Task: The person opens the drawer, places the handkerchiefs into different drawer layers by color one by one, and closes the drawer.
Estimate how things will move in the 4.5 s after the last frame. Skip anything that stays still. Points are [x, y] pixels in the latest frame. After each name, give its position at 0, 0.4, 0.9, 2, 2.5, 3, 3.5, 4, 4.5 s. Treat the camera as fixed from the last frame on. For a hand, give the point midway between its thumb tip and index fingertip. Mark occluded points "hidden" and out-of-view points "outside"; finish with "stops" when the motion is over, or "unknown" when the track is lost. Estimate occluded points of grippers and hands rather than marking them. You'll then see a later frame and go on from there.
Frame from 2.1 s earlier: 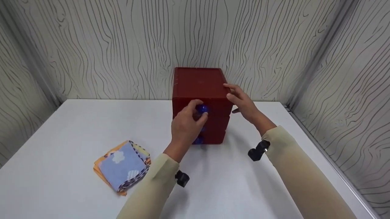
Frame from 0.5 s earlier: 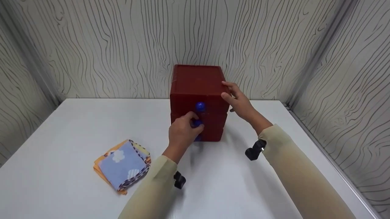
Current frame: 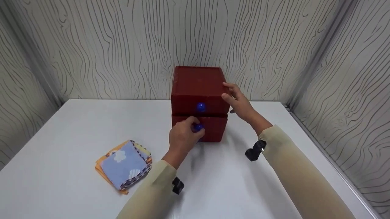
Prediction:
red drawer with blue knob: [200, 125] [200, 130] [201, 135] [201, 149] stops
left hand: [206, 132] [207, 139] [208, 146] [208, 161] [203, 172] [162, 169] [152, 169] [149, 170] [147, 171]

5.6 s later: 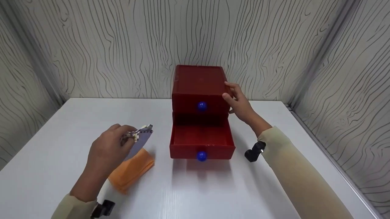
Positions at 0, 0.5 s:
blue handkerchief: [136, 140] [149, 118]
left hand: [138, 142] [148, 123]

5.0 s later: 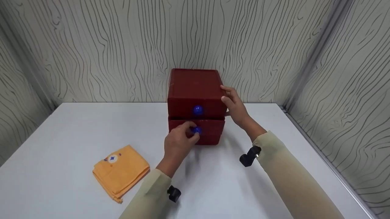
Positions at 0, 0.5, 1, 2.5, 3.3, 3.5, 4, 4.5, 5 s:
red drawer with blue knob: [199, 141] [199, 141] [199, 141] [196, 139] [197, 152] [197, 155] [199, 164] [199, 169] [199, 169]
left hand: [202, 135] [201, 132] [201, 132] [200, 146] [203, 164] [204, 167] [206, 179] [197, 182] [155, 171]

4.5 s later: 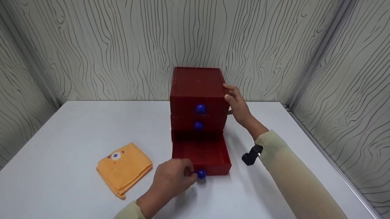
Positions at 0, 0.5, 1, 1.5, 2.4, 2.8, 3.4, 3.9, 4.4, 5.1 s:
orange handkerchief: [124, 169] [124, 169] [122, 165] [121, 164] [165, 135] [194, 126] [210, 137] [209, 144] [201, 148] [196, 148]
left hand: [199, 180] [157, 168] [153, 169] [149, 168] [161, 138] [189, 129] [215, 143] [215, 150] [211, 151] [214, 176]

